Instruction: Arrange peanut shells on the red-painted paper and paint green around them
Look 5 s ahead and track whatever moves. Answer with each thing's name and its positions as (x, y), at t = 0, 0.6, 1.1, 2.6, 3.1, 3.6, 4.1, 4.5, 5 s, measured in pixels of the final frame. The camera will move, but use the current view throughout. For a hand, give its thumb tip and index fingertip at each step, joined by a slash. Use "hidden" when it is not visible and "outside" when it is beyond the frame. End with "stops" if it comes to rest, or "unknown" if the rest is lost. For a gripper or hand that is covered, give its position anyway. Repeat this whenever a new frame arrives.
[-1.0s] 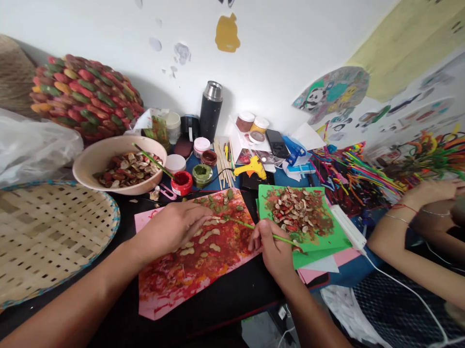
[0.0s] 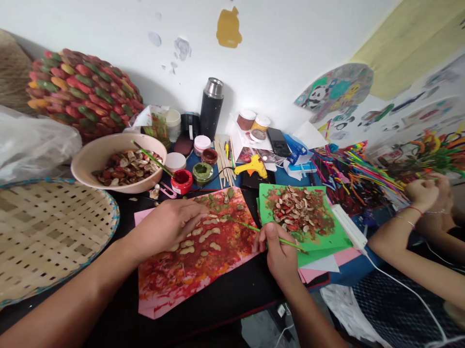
right hand: (266, 223)/(259, 246) (259, 217)/(254, 238) (261, 213)/(255, 235) (270, 228)/(262, 249) (264, 231)/(257, 253) (266, 230)/(259, 252) (271, 228)/(262, 251) stops

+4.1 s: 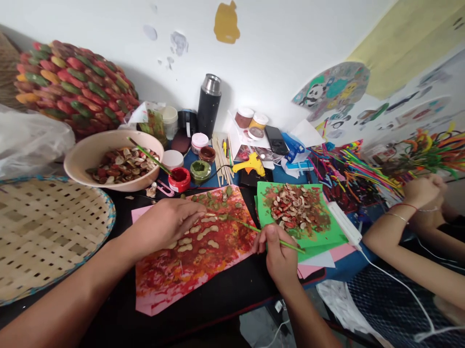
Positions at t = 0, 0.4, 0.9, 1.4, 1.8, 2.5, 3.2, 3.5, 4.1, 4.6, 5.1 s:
green paintbrush: (264, 233) (264, 232) (264, 236) (261, 236) (254, 236) (263, 233) (263, 230) (259, 234) (255, 236) stops
right hand: (270, 225)/(261, 248) (270, 225)/(261, 246) (270, 227)/(260, 248) (265, 228)/(256, 251) (259, 227)/(251, 249) (267, 224)/(259, 246) (268, 221)/(257, 241) (264, 225)/(254, 245) (261, 231)/(251, 252) (261, 229)/(253, 250) (258, 230)/(250, 252)

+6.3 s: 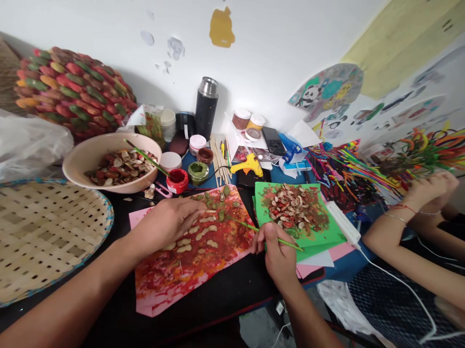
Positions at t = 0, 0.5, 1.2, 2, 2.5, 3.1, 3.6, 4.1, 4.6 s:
green paintbrush: (264, 233) (272, 224) (216, 164) (217, 164) (215, 166) (218, 164) (222, 163) (277, 192) (275, 211)
left hand: (202, 212)/(205, 213) (202, 213)/(204, 214) (191, 208)/(198, 210) (191, 208)/(199, 208) (192, 209)/(199, 210) (192, 208)/(199, 210) (192, 206)/(197, 208) (209, 207)/(213, 212) (226, 206)/(227, 208)
right hand: (266, 224)/(258, 246) (276, 211)/(265, 234) (203, 152)/(209, 175) (207, 152)/(210, 174) (204, 155)/(207, 176) (215, 149)/(213, 172) (221, 147)/(218, 171) (280, 176)/(270, 201) (278, 200)/(270, 220)

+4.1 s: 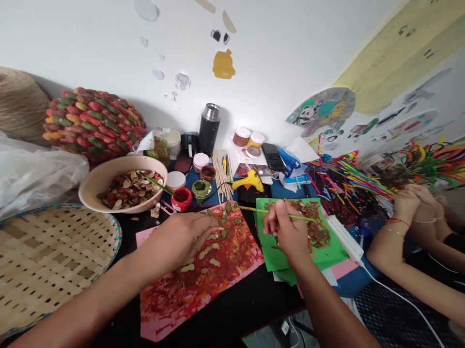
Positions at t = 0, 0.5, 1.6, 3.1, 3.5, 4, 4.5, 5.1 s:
green paintbrush: (276, 214) (276, 230) (270, 234) (273, 233) (272, 233) (268, 229) (274, 230) (258, 244)
left hand: (213, 227)/(216, 231) (228, 224)/(229, 225) (218, 218)/(218, 219) (216, 218)/(217, 221) (215, 218)/(218, 219) (215, 219)/(217, 221) (216, 220)/(218, 221) (183, 232)/(189, 231)
right hand: (278, 199)/(270, 221) (278, 220)/(271, 239) (268, 223)/(261, 241) (270, 222)/(263, 241) (271, 222)/(264, 242) (265, 218)/(258, 236) (272, 219)/(263, 237) (258, 233)/(253, 254)

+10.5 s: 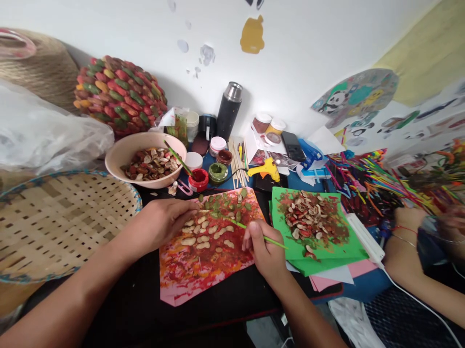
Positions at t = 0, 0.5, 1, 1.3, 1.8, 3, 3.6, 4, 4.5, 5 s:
green paintbrush: (249, 229) (250, 228) (253, 231) (251, 230) (249, 230) (239, 228) (237, 228) (242, 227) (234, 228) (237, 227)
left hand: (197, 213)/(201, 208) (197, 213)/(200, 208) (197, 213)/(200, 207) (196, 214)/(200, 207) (181, 211)/(187, 214) (179, 207)/(183, 208) (180, 208)/(185, 209) (179, 209)/(184, 211) stops
right hand: (254, 222)/(248, 245) (253, 220)/(246, 244) (255, 222)/(247, 246) (255, 221)/(248, 245) (252, 221)/(245, 244) (240, 218)/(234, 242) (234, 218)/(230, 241) (240, 217)/(234, 242) (231, 218)/(227, 241) (235, 216)/(231, 240)

